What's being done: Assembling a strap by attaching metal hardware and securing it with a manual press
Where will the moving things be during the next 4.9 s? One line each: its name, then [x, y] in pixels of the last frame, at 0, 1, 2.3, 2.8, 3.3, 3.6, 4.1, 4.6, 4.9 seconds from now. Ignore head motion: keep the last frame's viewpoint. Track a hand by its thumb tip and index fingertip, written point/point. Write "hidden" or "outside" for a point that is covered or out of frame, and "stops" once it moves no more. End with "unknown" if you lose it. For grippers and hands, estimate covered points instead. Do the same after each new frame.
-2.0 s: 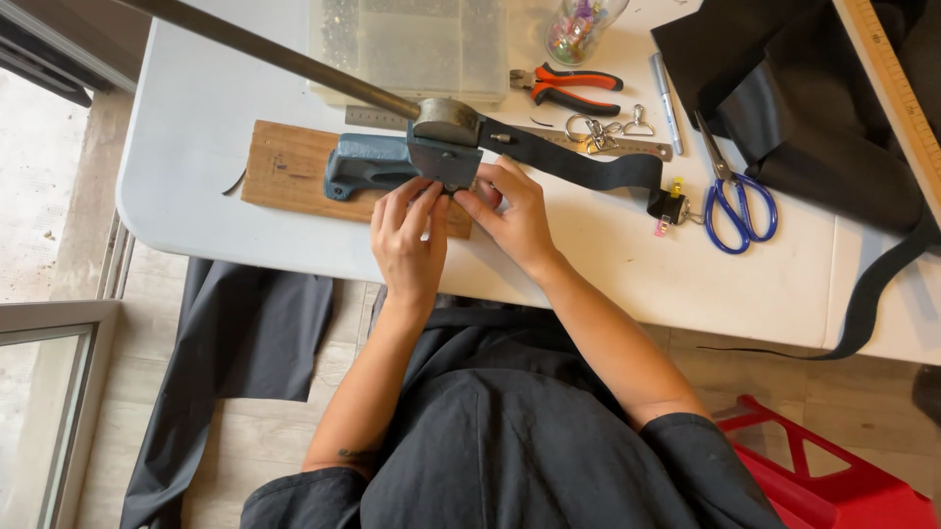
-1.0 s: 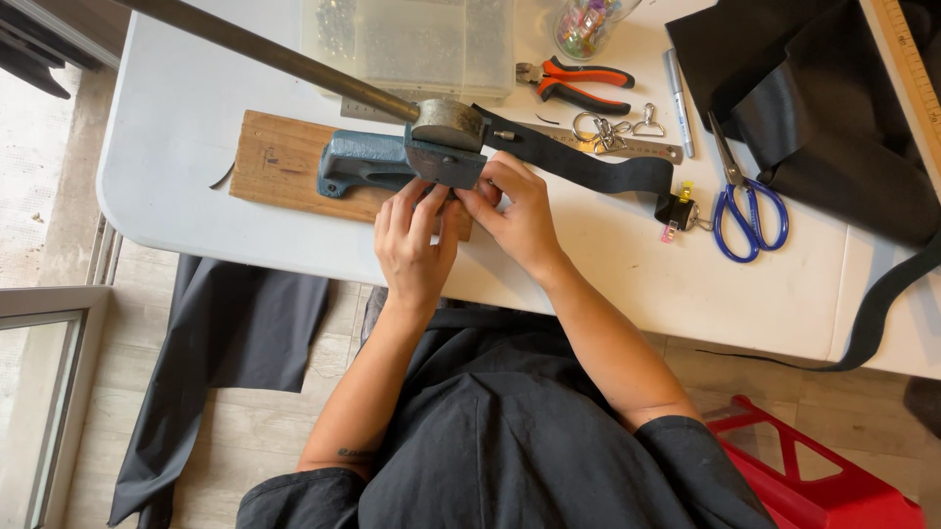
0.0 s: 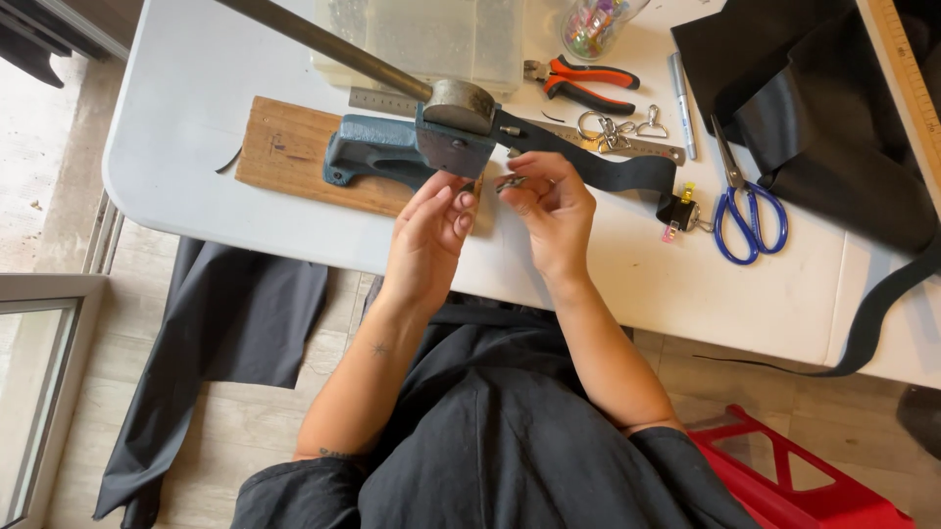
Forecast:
small metal press die: [509, 182] [493, 211] hidden hidden hidden hidden hidden hidden hidden
left hand: [445, 194]/[459, 165] [483, 212]/[483, 197] [457, 178]/[450, 195] [435, 182]/[440, 200] [427, 185]/[439, 207] [436, 182]/[438, 213] [436, 181]/[437, 213] [452, 180]/[449, 182] [447, 180]/[447, 190]
right hand: [504, 188]/[524, 167] [488, 215]/[501, 199] [468, 171]/[483, 155] [448, 174]/[487, 128] [453, 174]/[498, 120] [451, 184]/[498, 127] [445, 172]/[498, 138] [456, 175]/[506, 137] [450, 176]/[506, 131]

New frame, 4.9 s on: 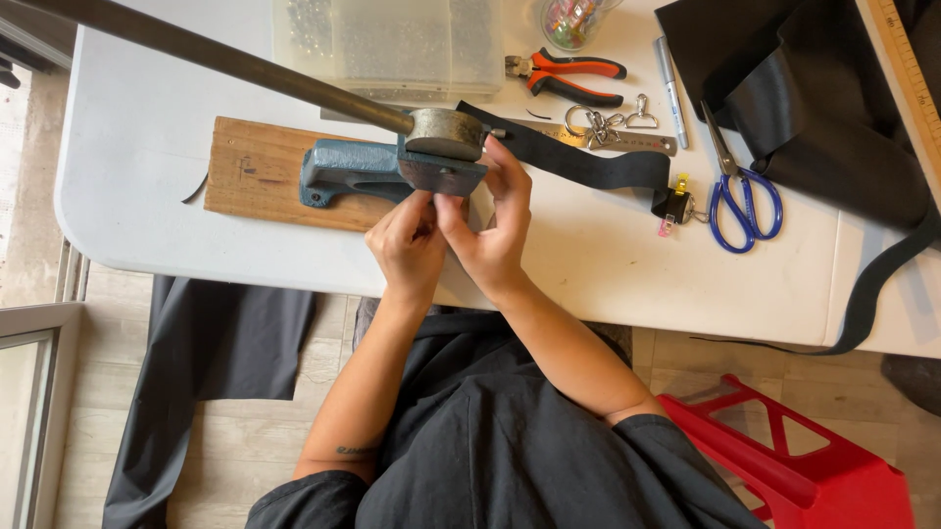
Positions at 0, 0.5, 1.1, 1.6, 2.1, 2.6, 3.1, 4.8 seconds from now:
black strap with clips and swivel hook: [588, 169] [588, 169] [588, 169] [588, 169] [588, 169] [588, 169] [588, 169] [909, 483]
left hand: [437, 196]/[438, 206] [440, 196]/[434, 193] [440, 189]/[432, 208] [441, 189]/[431, 208] [437, 196]/[431, 203] [440, 197]/[437, 194] [440, 218]/[435, 201] [524, 398]/[506, 299]
right hand: [440, 194]/[497, 143] [443, 198]/[488, 139] [419, 198]/[484, 124] [448, 192]/[484, 132] [442, 185]/[480, 129] [443, 183]/[486, 139] [694, 192]/[714, 185] [857, 232]/[902, 85]

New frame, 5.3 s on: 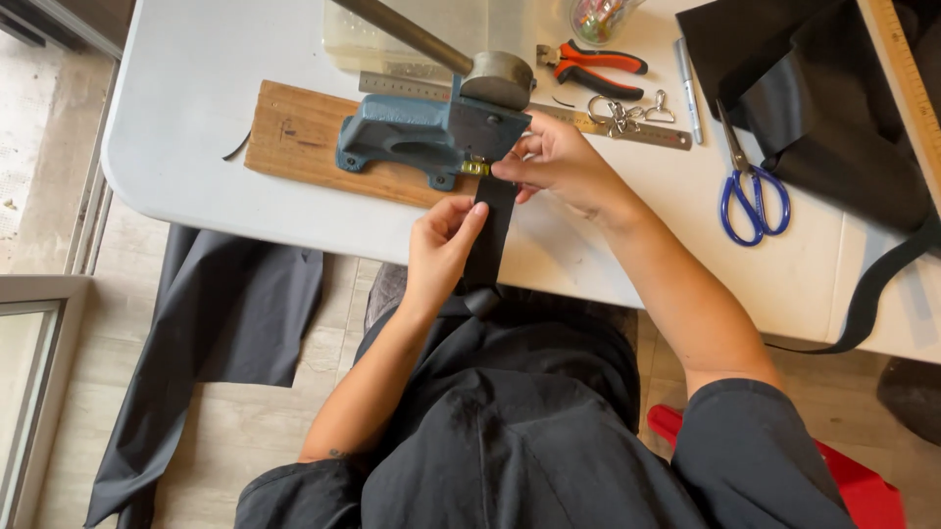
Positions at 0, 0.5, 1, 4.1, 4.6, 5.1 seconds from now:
black strap with clips and swivel hook: [490, 228] [482, 227] [484, 234] [469, 231] stops
blue manual press with long lever: [470, 123] [470, 123] [470, 125] hidden hidden [451, 133]
left hand: [486, 210]/[488, 206] [482, 176]/[496, 189] [480, 174]/[492, 189] [219, 51]/[234, 61] [320, 70]/[285, 27] [300, 75]/[271, 26]
right hand: [490, 169]/[498, 143] [496, 136]/[500, 120] [635, 136]/[639, 123] unknown

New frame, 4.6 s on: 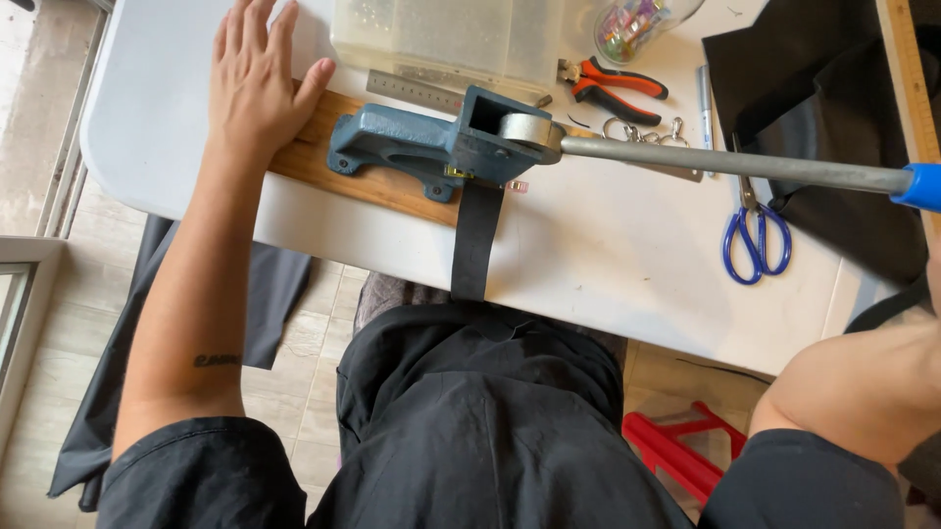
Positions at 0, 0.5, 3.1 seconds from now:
left hand: [328, 59]/[292, 8] [306, 63]/[277, 4] [490, 187]/[504, 173]

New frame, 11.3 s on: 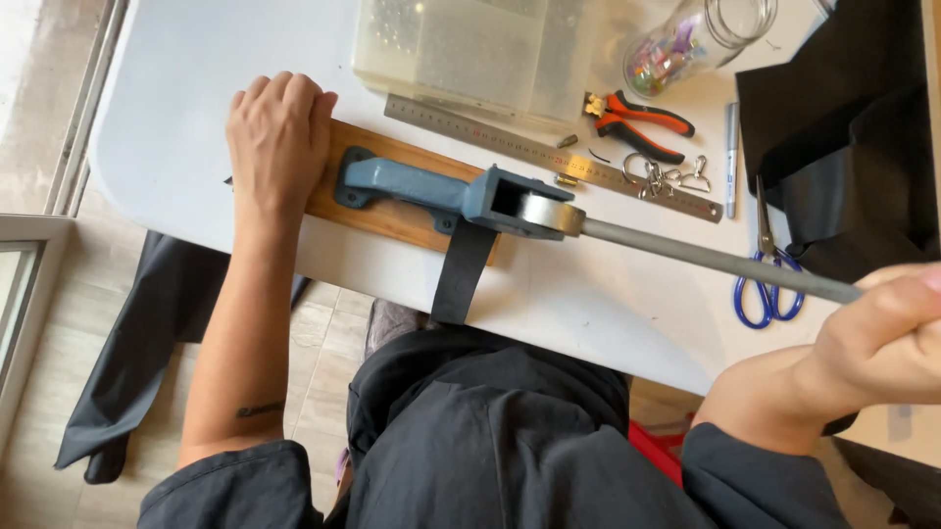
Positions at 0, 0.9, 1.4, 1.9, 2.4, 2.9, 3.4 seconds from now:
black strap with clips and swivel hook: [462, 272] [483, 249] [493, 211] [538, 325] [643, 354] [685, 400] [663, 388]
blue manual press with long lever: [497, 201] hidden hidden [527, 210] stops
left hand: [325, 91]/[305, 110] [505, 225]/[504, 212] [498, 211]/[509, 209] [535, 351]/[545, 363] [694, 390]/[680, 368] [759, 449]/[746, 442] [735, 444]/[725, 433]

